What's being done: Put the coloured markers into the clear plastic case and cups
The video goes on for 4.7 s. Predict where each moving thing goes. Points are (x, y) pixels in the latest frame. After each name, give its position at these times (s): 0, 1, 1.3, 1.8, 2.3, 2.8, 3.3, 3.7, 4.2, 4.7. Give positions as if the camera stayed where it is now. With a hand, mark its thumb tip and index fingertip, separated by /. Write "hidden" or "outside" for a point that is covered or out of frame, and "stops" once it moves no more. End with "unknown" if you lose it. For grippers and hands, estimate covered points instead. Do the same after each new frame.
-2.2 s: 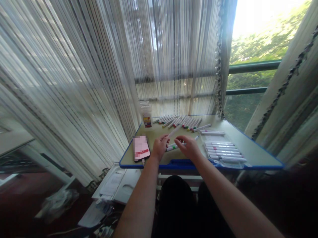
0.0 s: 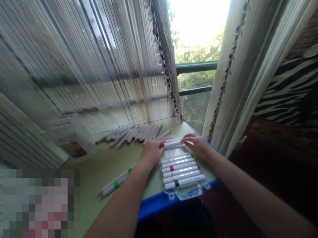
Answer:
white marker with pale pink band: (173, 143) (171, 144) (171, 146) (172, 147) (171, 147) (171, 152) (171, 160) stops
white marker with green band: (118, 179) (118, 179) (118, 179) (118, 179) (118, 179) (118, 179) (123, 177) (120, 172) (127, 179) (99, 183)
left hand: (163, 148)/(164, 147) (164, 148)/(164, 150) (163, 146)/(163, 147) (163, 148)/(163, 150) (161, 145)/(162, 143) (126, 165)/(125, 165) (119, 183)/(123, 173) (115, 180)/(120, 172) (126, 190)/(129, 191) (116, 182)/(118, 183)
right hand: (183, 142)/(180, 143) (183, 144)/(179, 145) (182, 144)/(179, 144) (182, 144)/(179, 145) (183, 143)/(180, 141) (150, 167)/(146, 164) (134, 179)/(125, 175) (133, 175)/(132, 160) (130, 175)/(128, 161) (124, 189)/(122, 179)

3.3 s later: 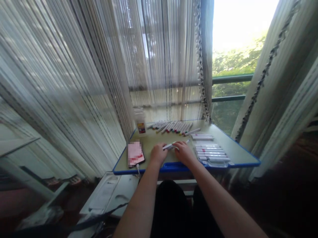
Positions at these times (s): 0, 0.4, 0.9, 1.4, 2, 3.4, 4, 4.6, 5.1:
white marker with green band: (169, 146) (170, 141) (175, 144) (161, 142) (169, 143) (172, 140) (172, 141) (172, 141) (193, 130)
left hand: (166, 149)/(167, 145) (168, 144)/(168, 142) (175, 149)/(174, 152) (171, 143)/(168, 146) (161, 139)/(160, 141) (165, 142)/(162, 141) (164, 142)/(162, 140) (163, 141)/(162, 139) (181, 134)/(179, 132)
right hand: (176, 148)/(170, 145) (177, 145)/(176, 136) (177, 142)/(175, 135) (173, 149)/(172, 144) (178, 143)/(176, 143) (180, 142)/(181, 140) (182, 139)/(182, 139) (183, 139)/(182, 137) (204, 130)/(202, 130)

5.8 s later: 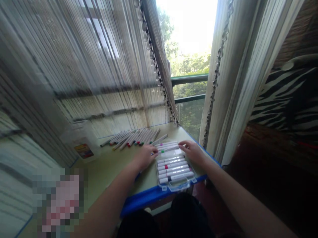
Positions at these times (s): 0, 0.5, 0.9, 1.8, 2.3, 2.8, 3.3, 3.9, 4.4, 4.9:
white marker with green band: (120, 179) (120, 179) (120, 179) (120, 179) (120, 179) (120, 179) (120, 185) (116, 176) (110, 181) (112, 179)
left hand: (158, 154)/(159, 154) (159, 151)/(160, 153) (159, 152)/(160, 153) (158, 154)/(162, 153) (159, 154)/(162, 154) (124, 155)/(129, 150) (117, 190)/(120, 177) (106, 178)/(107, 175) (95, 178)/(101, 186) (102, 179)/(104, 178)
right hand: (180, 146)/(178, 146) (180, 146)/(179, 147) (181, 147)/(179, 146) (181, 148)/(177, 148) (181, 148)/(177, 149) (169, 146)/(167, 147) (129, 174)/(126, 168) (129, 173)/(130, 166) (124, 174)/(129, 176) (126, 174)/(130, 175)

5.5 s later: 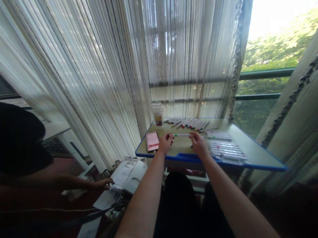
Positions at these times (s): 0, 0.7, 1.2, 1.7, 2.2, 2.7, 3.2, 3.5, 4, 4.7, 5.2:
white marker with green band: (181, 136) (183, 135) (193, 122) (220, 127) (219, 135) (219, 135) (219, 136) (219, 136) (221, 139) stops
white marker with blue cap: (196, 140) (196, 140) (196, 140) (196, 140) (196, 140) (196, 140) (196, 140) (196, 140) (196, 140) (184, 135) (184, 135)
left hand: (174, 135)/(173, 135) (174, 137)/(174, 135) (184, 123)/(183, 122) (209, 128)/(209, 129) (210, 134)/(209, 135) (211, 135)/(211, 135) (211, 136)/(211, 137) (211, 134)/(211, 134) (199, 140)/(195, 139) (181, 137)/(181, 136) (178, 135)/(178, 134)
right hand: (191, 135)/(189, 134) (192, 135)/(190, 133) (204, 123)/(202, 121) (232, 127)/(231, 129) (232, 136)/(231, 137) (232, 136)/(230, 137) (232, 136)/(230, 139) (233, 136)/(229, 138) (236, 134)/(231, 134) (191, 135)/(190, 128) (194, 135)/(196, 134)

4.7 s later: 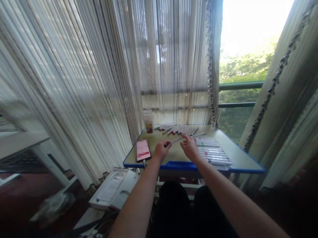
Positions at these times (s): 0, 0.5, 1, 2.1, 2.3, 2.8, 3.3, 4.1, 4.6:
white marker with blue cap: (174, 141) (174, 141) (173, 141) (175, 141) (175, 140) (175, 141) (174, 141) (175, 141) (186, 136)
left hand: (171, 144)/(172, 143) (169, 142)/(169, 141) (165, 141)/(166, 140) (166, 140)/(166, 141) (165, 141)/(166, 139) (166, 141)/(165, 138) (167, 141)/(165, 139) (167, 140)/(165, 138) (179, 136)/(178, 135)
right hand: (181, 142)/(180, 135) (184, 141)/(186, 141) (183, 141)/(183, 140) (183, 142)/(185, 140) (183, 142)/(185, 140) (184, 143)/(186, 140) (183, 143)/(185, 140) (183, 143)/(182, 142) (194, 136)/(193, 134)

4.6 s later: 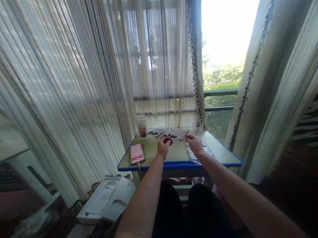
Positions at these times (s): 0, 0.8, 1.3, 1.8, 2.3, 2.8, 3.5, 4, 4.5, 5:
white marker with blue cap: (178, 139) (199, 143) (198, 146) (198, 146) (198, 146) (198, 147) (198, 147) (198, 147) (199, 147) (197, 143)
left hand: (171, 139)/(170, 138) (192, 143)/(195, 142) (192, 144)/(194, 144) (191, 145)/(194, 145) (191, 145)/(194, 147) (186, 142)/(190, 141) (195, 165)/(194, 156) (197, 165)/(196, 157) (190, 145)/(187, 141) (190, 140)/(187, 135)
right hand: (185, 138)/(183, 136) (207, 142)/(207, 141) (207, 143)/(206, 144) (208, 144)/(205, 144) (207, 144)/(205, 147) (212, 144)/(208, 145) (218, 165)/(216, 162) (218, 165)/(216, 163) (209, 143)/(207, 142) (206, 139)/(205, 134)

